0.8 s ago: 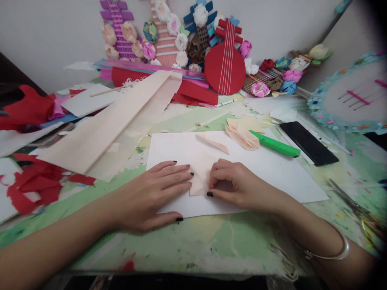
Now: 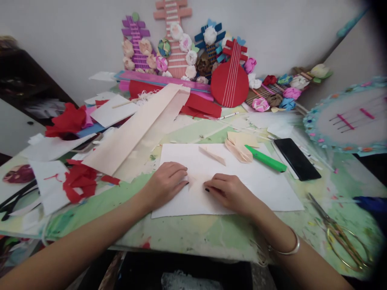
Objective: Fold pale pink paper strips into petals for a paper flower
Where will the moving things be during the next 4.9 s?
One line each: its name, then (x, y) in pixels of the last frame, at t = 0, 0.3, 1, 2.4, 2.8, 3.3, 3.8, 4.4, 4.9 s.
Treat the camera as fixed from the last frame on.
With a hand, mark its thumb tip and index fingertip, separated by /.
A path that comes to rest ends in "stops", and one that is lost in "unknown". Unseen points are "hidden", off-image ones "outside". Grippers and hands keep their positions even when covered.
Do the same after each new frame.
pale pink folded paper piece: (198, 184) (199, 187) (203, 185) (205, 188) (203, 184) (202, 182) (201, 183) stops
left hand: (187, 181)/(189, 176) (190, 190)/(194, 182) (195, 184)/(200, 179) (193, 198)/(199, 188) (194, 191)/(200, 191) (190, 188)/(198, 192) (194, 195)/(197, 199) (194, 184)/(198, 186) (194, 184)/(196, 184)
right hand: (209, 188)/(203, 189) (208, 188)/(202, 189) (213, 180)/(207, 179) (223, 200)/(214, 190) (216, 192)/(210, 188) (218, 186)/(207, 190) (214, 190)/(210, 196) (207, 188)/(203, 185) (205, 188)/(204, 186)

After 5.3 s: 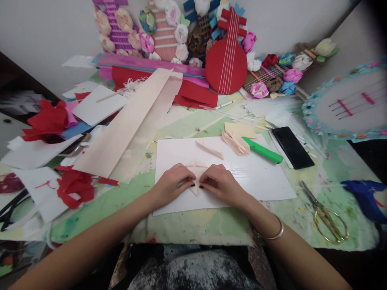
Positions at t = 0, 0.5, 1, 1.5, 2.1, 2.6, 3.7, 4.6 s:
left hand: (193, 181)/(195, 180) (195, 181)/(195, 182) (195, 195)/(198, 192) (193, 212)/(197, 198) (199, 214)/(201, 194) (198, 213)/(201, 195) (197, 215)/(201, 193) (198, 214)/(202, 196)
right hand: (202, 184)/(202, 184) (202, 183)/(198, 186) (203, 183)/(197, 186) (202, 183)/(197, 185) (203, 183)/(202, 179) (202, 183)/(203, 181) (201, 182)/(205, 183) (207, 178)/(212, 178)

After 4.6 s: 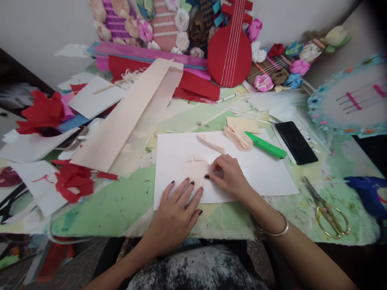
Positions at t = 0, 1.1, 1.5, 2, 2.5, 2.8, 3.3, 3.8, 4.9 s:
pale pink folded paper piece: (196, 172) (196, 172) (195, 174) (197, 178) (200, 174) (205, 167) (205, 162) stops
left hand: (199, 209)/(204, 191) (187, 213)/(195, 185) (176, 206)/(188, 180) (186, 202)/(192, 190) (198, 185)/(197, 186) (203, 176)/(204, 172) (193, 169)/(197, 170) (193, 168)/(198, 169) (192, 168)/(194, 170)
right hand: (208, 173)/(214, 173) (202, 203)/(195, 189) (202, 203)/(195, 190) (208, 203)/(204, 196) (211, 191)/(206, 179) (215, 170)/(208, 172) (219, 165)/(214, 169) (221, 165)/(214, 169) (218, 167)/(219, 170)

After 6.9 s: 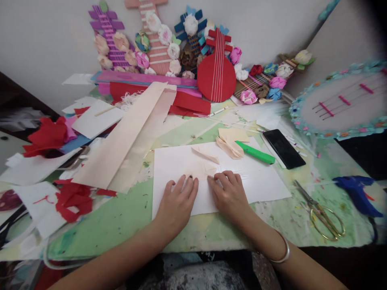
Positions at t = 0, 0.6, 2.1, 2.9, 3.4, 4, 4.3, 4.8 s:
pale pink folded paper piece: (203, 175) (201, 173) (198, 187) (198, 179) (199, 173) (200, 168) (204, 169) (199, 172)
left hand: (188, 193)/(197, 181) (200, 199)/(199, 180) (200, 173)/(199, 172) (191, 167)/(193, 163) (185, 165)/(189, 159) (182, 164)/(186, 154) (202, 183)/(196, 175) (191, 174)/(192, 177)
right hand: (214, 185)/(207, 178) (215, 185)/(207, 180) (213, 187)/(208, 180) (209, 173)/(206, 174) (215, 167)/(212, 164) (211, 173)/(208, 167) (211, 168)/(211, 164) (210, 172)/(206, 171)

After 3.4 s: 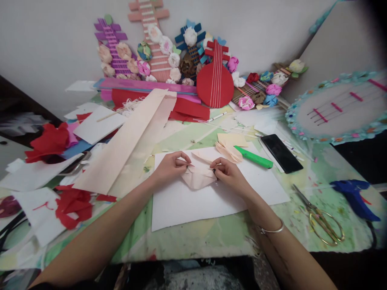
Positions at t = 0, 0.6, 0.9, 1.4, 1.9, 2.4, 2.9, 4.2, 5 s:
left hand: (185, 170)/(189, 164) (182, 169)/(186, 159) (202, 188)/(196, 180) (191, 179)/(193, 182) (187, 183)/(190, 187) (187, 181)/(189, 183) (185, 177)/(185, 181) (186, 176)/(184, 181) (193, 183)/(194, 184)
right hand: (215, 172)/(212, 169) (211, 178)/(208, 172) (211, 172)/(211, 169) (209, 177)/(206, 176) (212, 179)/(206, 180) (209, 178)/(205, 180) (208, 177)/(208, 180) (206, 177)/(206, 179) (202, 185)/(197, 182)

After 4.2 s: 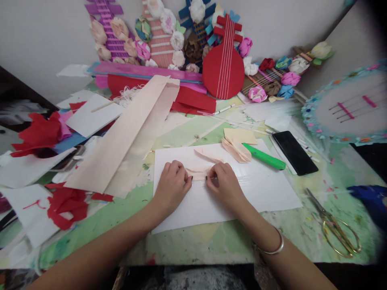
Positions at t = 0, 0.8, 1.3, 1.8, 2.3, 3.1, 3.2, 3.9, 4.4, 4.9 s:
left hand: (188, 175)/(186, 180) (196, 184)/(197, 184) (188, 187)/(189, 188) (182, 186)/(187, 189) (182, 183)/(192, 173) (203, 184)/(206, 167) (202, 178)/(204, 166) (200, 172)/(198, 156) (203, 176)/(203, 168) (196, 175)/(200, 169)
right hand: (211, 177)/(211, 179) (206, 187)/(200, 183) (215, 187)/(207, 184) (224, 183)/(215, 186) (205, 177)/(206, 173) (212, 177)/(210, 164) (210, 177)/(210, 164) (209, 170)/(209, 169) (212, 171)/(207, 168) (218, 173)/(213, 169)

